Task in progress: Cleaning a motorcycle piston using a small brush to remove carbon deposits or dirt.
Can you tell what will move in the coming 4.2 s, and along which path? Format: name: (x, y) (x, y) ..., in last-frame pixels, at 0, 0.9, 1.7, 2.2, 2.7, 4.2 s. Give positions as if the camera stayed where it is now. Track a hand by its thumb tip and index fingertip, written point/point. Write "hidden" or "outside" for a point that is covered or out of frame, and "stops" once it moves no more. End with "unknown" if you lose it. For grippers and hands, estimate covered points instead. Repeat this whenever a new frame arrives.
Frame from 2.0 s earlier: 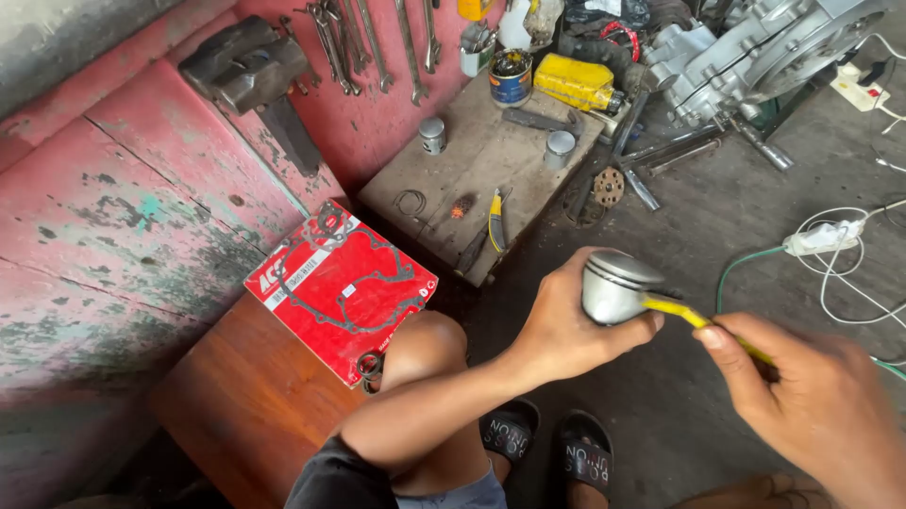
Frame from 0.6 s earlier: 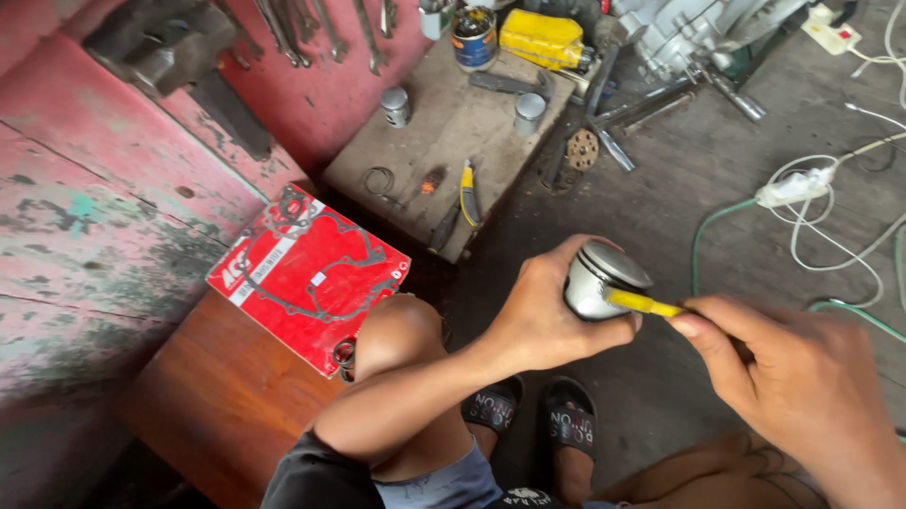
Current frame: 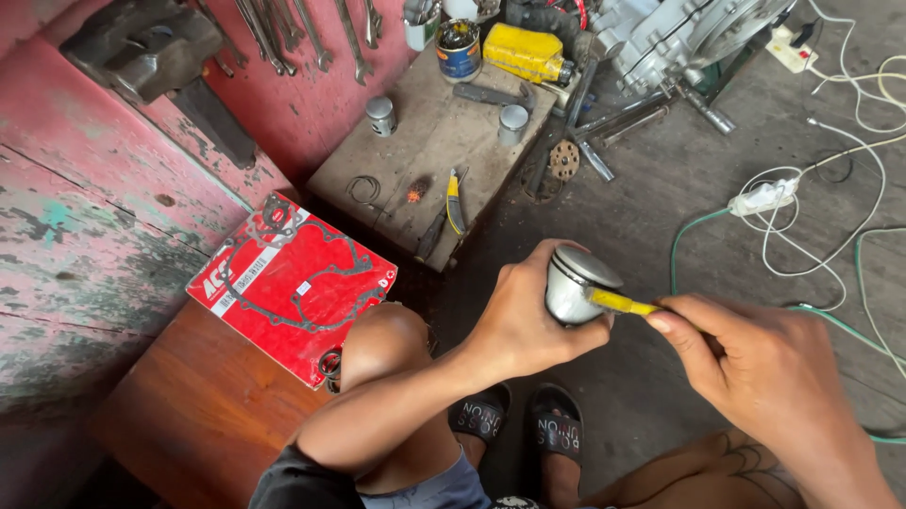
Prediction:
silver motorcycle piston: (579, 284) (595, 297) (603, 290) (594, 284) (600, 283) (591, 299)
small yellow-handled brush: (651, 311) (652, 328) (673, 297) (677, 306) (682, 314) (695, 340)
left hand: (608, 320)/(588, 261) (615, 340)/(610, 279) (630, 339)/(603, 272) (621, 341)/(602, 272) (629, 330)/(609, 268) (627, 348)/(620, 281)
right hand: (666, 317)/(671, 318) (671, 336)/(680, 336) (690, 308)/(678, 315) unknown

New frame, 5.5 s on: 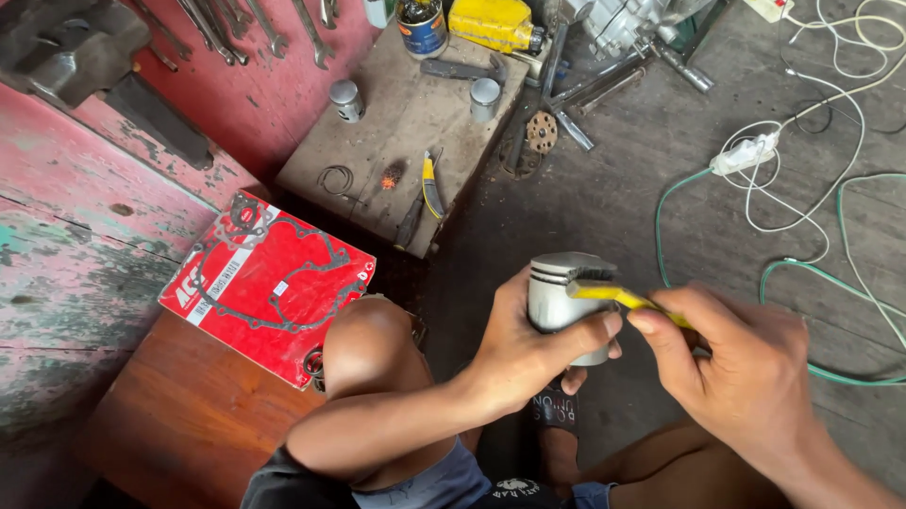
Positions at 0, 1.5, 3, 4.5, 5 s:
small yellow-handled brush: (641, 304) (664, 311) (674, 307) (665, 318) (657, 323)
left hand: (618, 321)/(604, 282) (618, 341)/(602, 270) (618, 336)/(600, 262) (607, 339)/(581, 245) (615, 348)/(593, 253)
right hand: (647, 309)/(661, 312) (671, 317)/(669, 328) (672, 314)/(675, 325) (663, 318)/(666, 334) (662, 329)/(661, 337)

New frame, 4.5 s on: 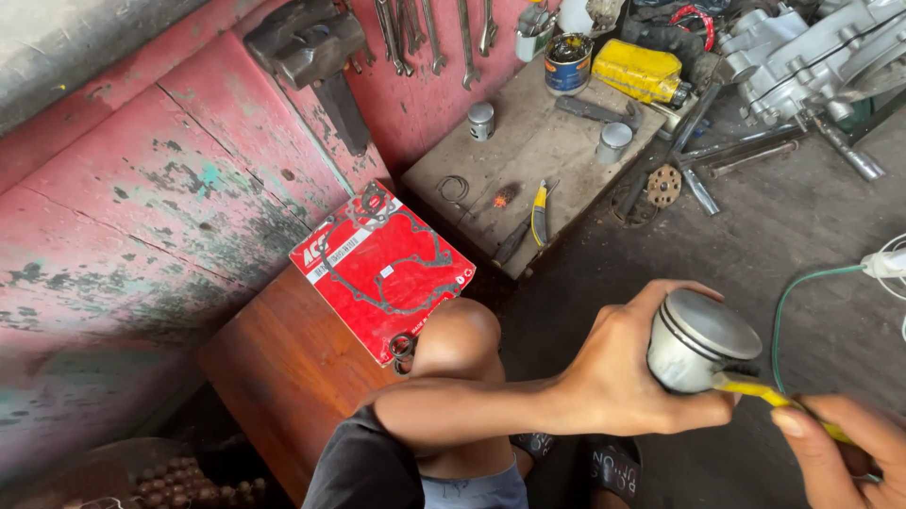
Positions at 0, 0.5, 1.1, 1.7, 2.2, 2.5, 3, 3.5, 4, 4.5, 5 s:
silver motorcycle piston: (698, 341) (705, 348) (706, 350) (699, 351) (711, 356) (678, 320) (684, 318) (674, 304) (683, 321) (670, 309) (667, 301)
small yellow-handled brush: (784, 403) (774, 405) (794, 407) (774, 410) (755, 421) (854, 369) (736, 357) (773, 354) (736, 340) (763, 345) (796, 333)
left hand: (726, 398)/(713, 299) (733, 410)/(724, 309) (737, 405)/(729, 317) (737, 407)/(730, 323) (737, 411)/(734, 317) (714, 369)/(713, 290) (715, 352)/(698, 276) (697, 337)/(677, 254) (706, 350)/(680, 274) (700, 345)/(675, 285) (704, 319)/(672, 282)
right hand: (783, 402)/(782, 421) (779, 414)/(776, 423) (795, 411)/(792, 417) (781, 423)/(794, 435) (770, 431)/(788, 434) (866, 376)/(856, 396) (757, 371)/(757, 367) (803, 367)/(783, 382) (769, 353)/(793, 373) (793, 358)/(816, 376) (818, 345)/(813, 345)

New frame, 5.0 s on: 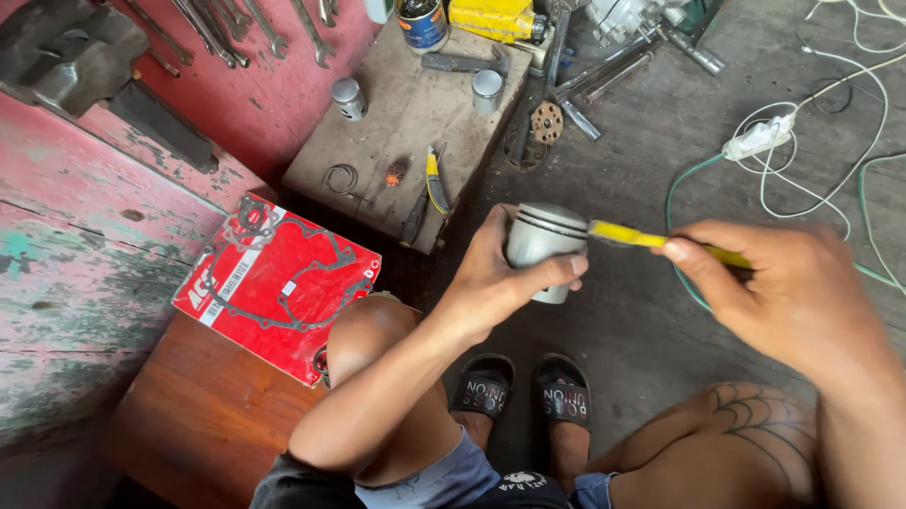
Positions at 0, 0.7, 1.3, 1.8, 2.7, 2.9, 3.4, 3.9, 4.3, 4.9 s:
silver motorcycle piston: (546, 246) (536, 240) (531, 243) (531, 243) (533, 248) (549, 256) (529, 247) (527, 250) (531, 242) (548, 257)
small yellow-handled brush: (661, 243) (649, 231) (652, 215) (633, 231) (632, 247) (618, 257) (634, 243) (625, 252) (637, 259) (661, 296)
left hand: (578, 256)/(549, 225) (540, 227)/(559, 217) (569, 247)/(554, 230) (568, 240)/(558, 220) (579, 258)/(565, 230) (588, 267)/(572, 239) (574, 253)/(559, 231) (570, 261)/(558, 230) (577, 271)/(549, 216) (572, 303)/(563, 229)
right hand: (679, 250)/(677, 250) (659, 237)/(658, 242) (659, 221)/(659, 225) (646, 239)/(647, 235) (642, 259)/(636, 267) (629, 268)/(626, 269) (644, 251)/(652, 239) (635, 262)/(646, 245) (647, 266)/(656, 252) (670, 299)/(660, 289)

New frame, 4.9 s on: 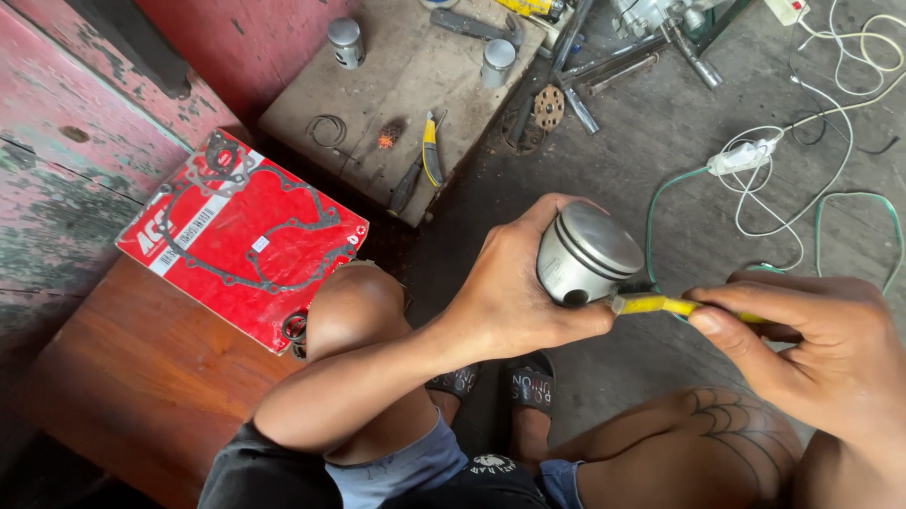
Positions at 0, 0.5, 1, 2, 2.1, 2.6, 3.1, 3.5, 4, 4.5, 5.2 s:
silver motorcycle piston: (585, 254) (588, 262) (585, 254) (584, 252) (568, 237) (569, 255) (585, 267) (578, 259) (587, 286) (564, 307) (496, 281)
small yellow-handled brush: (687, 308) (704, 311) (701, 300) (691, 295) (686, 260) (665, 268) (658, 273) (720, 218) (693, 203) (707, 217) (567, 279)
left hand: (606, 306)/(604, 226) (614, 313)/(606, 235) (617, 300)/(596, 241) (621, 287)/(589, 231) (618, 277)/(589, 233) (618, 282)/(607, 239) (627, 295)/(602, 247) (605, 275)/(604, 226) (621, 328)/(646, 256) (593, 365)/(583, 249) (538, 305)/(525, 246)
right hand: (698, 313)/(685, 300) (718, 318)/(703, 306) (715, 307)/(711, 292) (702, 299)/(708, 288) (702, 274)/(712, 264) (673, 274)/(663, 282) (674, 271)/(665, 300) (738, 217)/(710, 250) (681, 188)/(711, 241) (715, 202)/(708, 236) (551, 263)/(601, 294)

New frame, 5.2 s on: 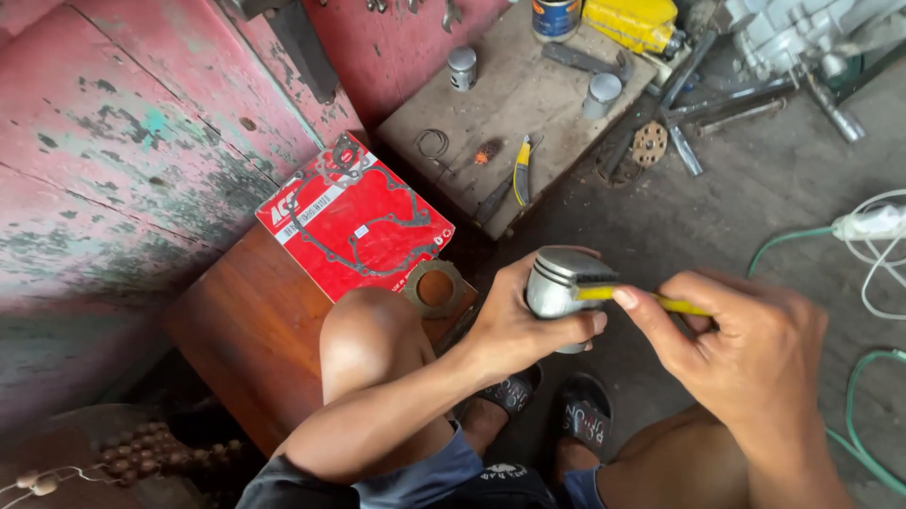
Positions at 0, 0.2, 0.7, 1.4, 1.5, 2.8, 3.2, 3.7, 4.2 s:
silver motorcycle piston: (568, 290) (569, 282) (554, 277) (563, 288) (570, 294) (588, 309) (591, 310) (589, 304) (588, 303)
small yellow-handled brush: (640, 298) (609, 297) (625, 311) (657, 305) (664, 308) (675, 343) (684, 344) (679, 339) (669, 338)
left hand: (606, 318)/(602, 262) (601, 313)/(588, 250) (587, 318)/(569, 234) (584, 330)/(569, 236) (589, 336)/(574, 242) (605, 357)/(591, 258) (611, 359)/(601, 263) (607, 352)/(595, 257) (607, 353)/(593, 258)
right hand: (625, 280)/(674, 319) (594, 282)/(639, 320) (615, 305)/(658, 331) (630, 311)/(674, 301) (637, 326)/(673, 302) (644, 354)/(686, 338) (658, 351)/(702, 341) (648, 343)/(695, 339) (644, 341)/(692, 342)

